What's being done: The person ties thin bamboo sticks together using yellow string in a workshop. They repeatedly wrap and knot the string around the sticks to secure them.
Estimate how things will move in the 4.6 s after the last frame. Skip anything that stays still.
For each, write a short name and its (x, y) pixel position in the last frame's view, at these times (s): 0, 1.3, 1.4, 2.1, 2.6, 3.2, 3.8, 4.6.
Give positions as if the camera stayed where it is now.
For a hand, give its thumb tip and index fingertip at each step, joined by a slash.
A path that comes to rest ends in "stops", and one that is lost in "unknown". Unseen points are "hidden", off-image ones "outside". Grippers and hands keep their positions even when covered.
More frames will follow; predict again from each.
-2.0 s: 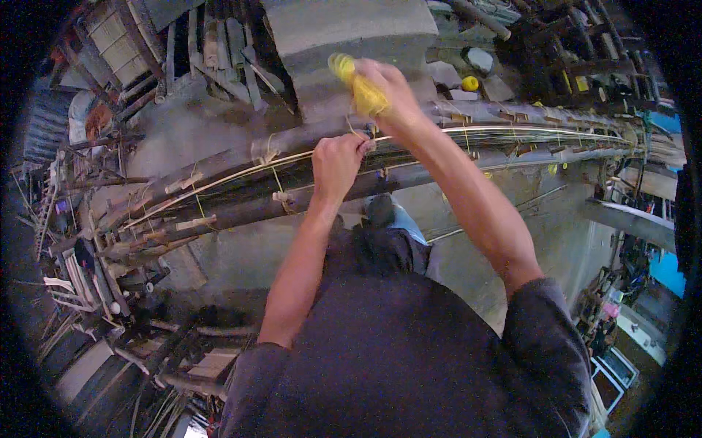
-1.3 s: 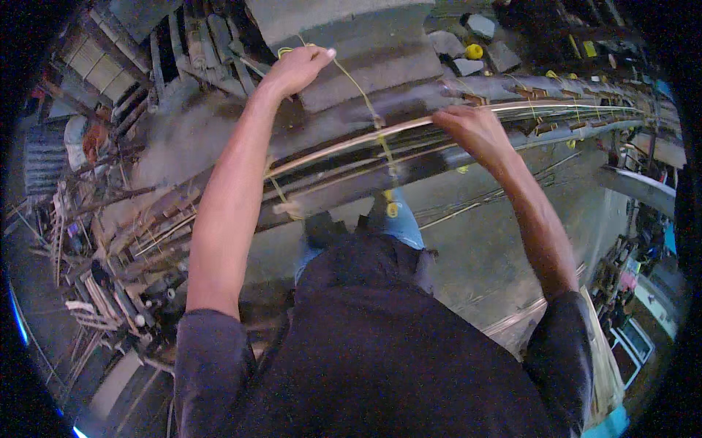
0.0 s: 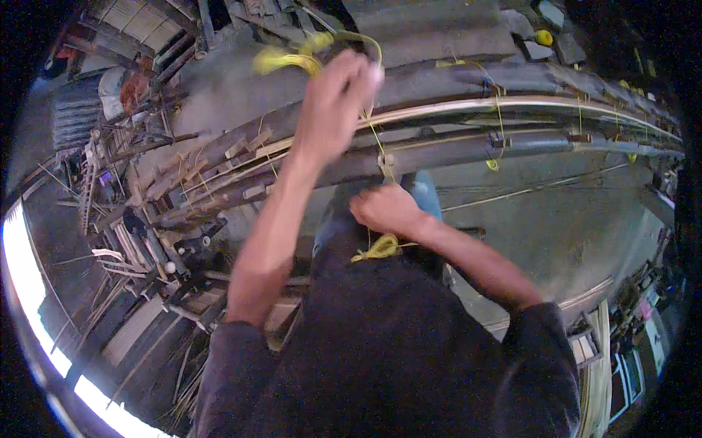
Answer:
yellow string bundle: hidden (282, 269) (309, 244) (243, 207) hidden hidden hidden hidden
yellow string bundle: hidden hidden hidden (217, 213) (183, 147) (233, 120) hidden hidden
yellow string bundle: hidden hidden hidden hidden hidden (230, 223) (263, 194) (263, 194)
yellow string bundle: hidden hidden hidden hidden hidden hidden (155, 208) (132, 151)
left hand: (368, 80)/(366, 95) (273, 149)/(278, 148) (270, 156)/(277, 157) (194, 147)/(202, 140) (226, 177)/(230, 171) (220, 107)/(227, 111) (202, 183)/(204, 176) (197, 181)/(200, 177)
right hand: (362, 211)/(369, 209) (264, 201)/(275, 204) (280, 222)/(289, 219) (239, 222)/(243, 211) (188, 119)/(201, 121) (244, 237)/(242, 229) (148, 201)/(153, 193) (149, 181)/(162, 183)

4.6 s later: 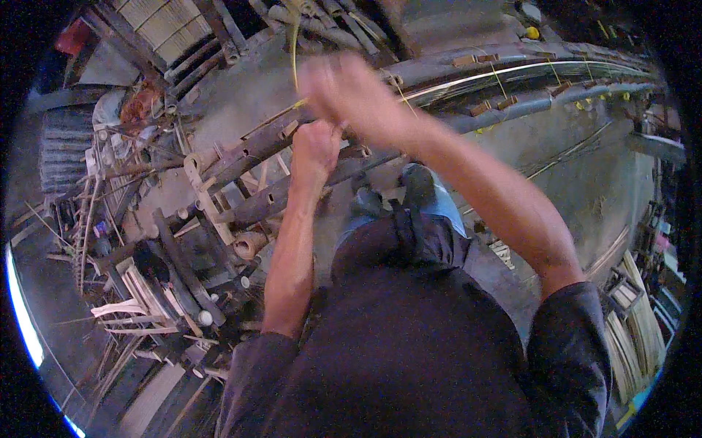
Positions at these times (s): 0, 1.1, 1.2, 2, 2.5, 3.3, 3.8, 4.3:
long thin bamboo stick: hidden (587, 192) (571, 190) (533, 189) (541, 172) (649, 134) (634, 91) (610, 81)
yellow string bundle: (298, 22) (329, 47) (326, 56) hidden hidden hidden hidden hidden
left hand: (345, 124)/(339, 125) (319, 49)/(313, 60) (320, 56)/(305, 68) (582, 101)/(587, 80) (573, 112)/(572, 91) (540, 147)/(532, 149) (508, 120)/(497, 137) (373, 84)/(355, 91)
right hand: (307, 81)/(319, 98) (446, 354)/(444, 342) (484, 369)/(487, 358) (496, 192)/(494, 195) (497, 200)/(494, 202) (608, 124)/(608, 125) (572, 93)/(573, 97) (489, 238)/(483, 245)

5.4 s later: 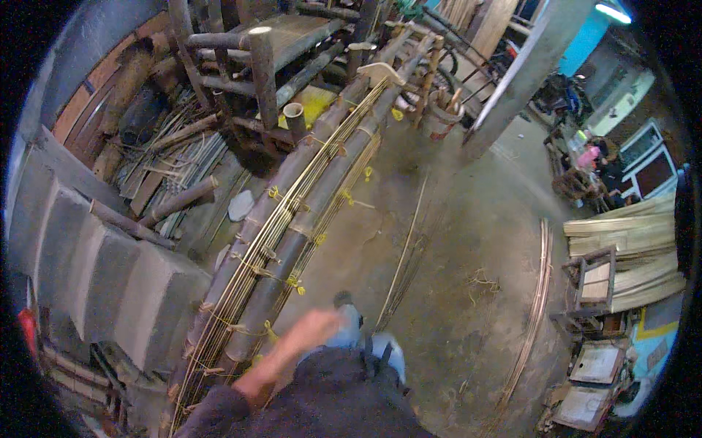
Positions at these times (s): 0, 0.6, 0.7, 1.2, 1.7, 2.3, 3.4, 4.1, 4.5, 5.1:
long thin bamboo stick: (254, 252) (263, 227) (253, 262) (287, 186) (280, 173) (308, 137) (305, 118) (258, 182) (251, 231) (263, 167)
left hand: (337, 327)/(340, 321) (300, 185)/(295, 178) (298, 192)/(294, 185) (306, 173)/(301, 161) (443, 39)/(433, 33) (342, 115)/(342, 132) (341, 110)/(337, 131) (393, 50)/(375, 40) (382, 79)/(365, 70) (388, 63)/(365, 55)
right hand: (400, 383)/(401, 387) (344, 131)/(345, 139) (358, 184)/(358, 188) (376, 71)/(370, 76) (401, 33)/(394, 40) (382, 42)/(389, 49) (368, 21)/(367, 36) (398, 32)/(395, 39) (388, 66)/(384, 73) (388, 40)/(379, 47)

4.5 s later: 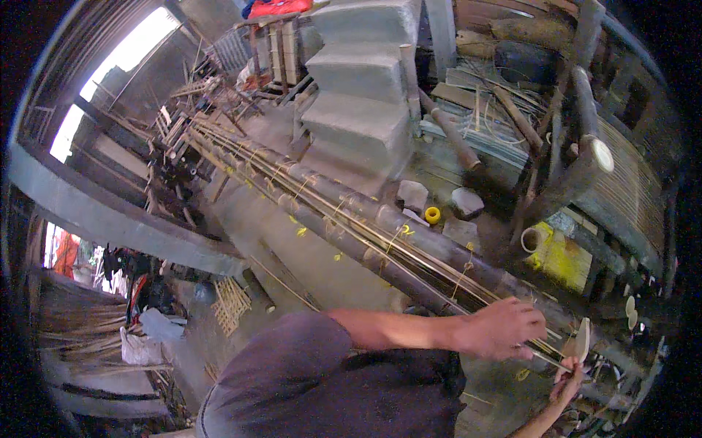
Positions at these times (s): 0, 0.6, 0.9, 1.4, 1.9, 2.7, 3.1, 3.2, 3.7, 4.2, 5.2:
long thin bamboo stick: (346, 214) (360, 217) (424, 257) (409, 249) (420, 254) (419, 257) (407, 255) (404, 256) (417, 265) stops
yellow string bundle: hidden hidden hidden hidden hidden (581, 242) (551, 266) (549, 253) hidden hidden hidden
yellow string bundle: (522, 374) (522, 374) (522, 374) (522, 374) (522, 374) (522, 374) (522, 374) (522, 374) (522, 374) (533, 356) (555, 310)
left hand: (520, 360)/(540, 336) (517, 373)/(542, 335) (493, 302)/(481, 306) (492, 296)/(479, 291) (488, 296)/(491, 293) (493, 317)/(495, 313) (503, 323)/(502, 318) (501, 323)/(501, 318) (520, 312)/(513, 312) (537, 271)/(534, 263) (549, 355)/(545, 352)
right hand: (583, 364)/(576, 358) (607, 363)/(603, 349) (584, 352)/(565, 357) (553, 320)/(552, 308) (457, 360)/(459, 354) (513, 275)/(516, 272) (537, 272)/(539, 275) (542, 267)/(541, 269) (450, 349)/(449, 351) (500, 422)/(500, 397) (574, 303)/(577, 292)

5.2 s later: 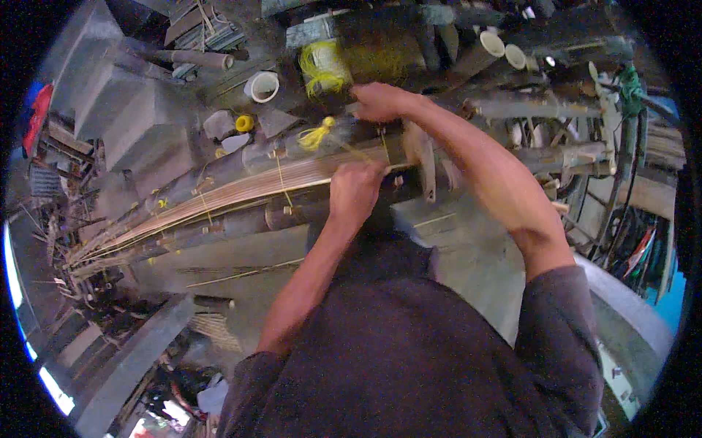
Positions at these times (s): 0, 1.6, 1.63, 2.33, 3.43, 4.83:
yellow string bundle: (318, 135) (299, 226) (302, 222) (317, 212) (208, 118) hidden
left hand: (382, 174)/(375, 174) (299, 213)/(313, 196) (308, 195)/(320, 181) (327, 185)/(330, 172) (171, 117)/(172, 115) (212, 214)/(212, 213)
right hand: (342, 103)/(343, 86) (346, 209)/(342, 206) (343, 208)/(339, 206) (333, 189)/(339, 186) (314, 255)/(315, 249) (205, 135)/(214, 132)

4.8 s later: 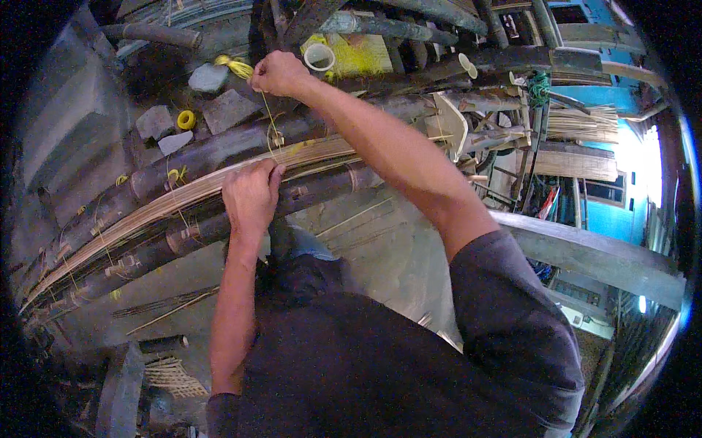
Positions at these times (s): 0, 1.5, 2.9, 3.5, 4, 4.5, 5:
yellow string bundle: hidden (261, 109) (116, 116) (155, 72) hidden hidden hidden
yellow string bundle: hidden hidden hidden hidden hidden (78, 303) (57, 179)
left hand: (283, 170)/(274, 171) (286, 167)/(274, 172) (196, 196)/(191, 194) (180, 113)/(183, 130) (120, 120)/(129, 113) (58, 226)/(62, 214) (123, 227)/(124, 224)
right hand: (252, 81)/(260, 83) (270, 146)/(276, 147) (137, 102)/(161, 94) (188, 285)/(193, 280) (264, 208)/(271, 207) (181, 287)/(176, 273) (61, 185)/(67, 174)

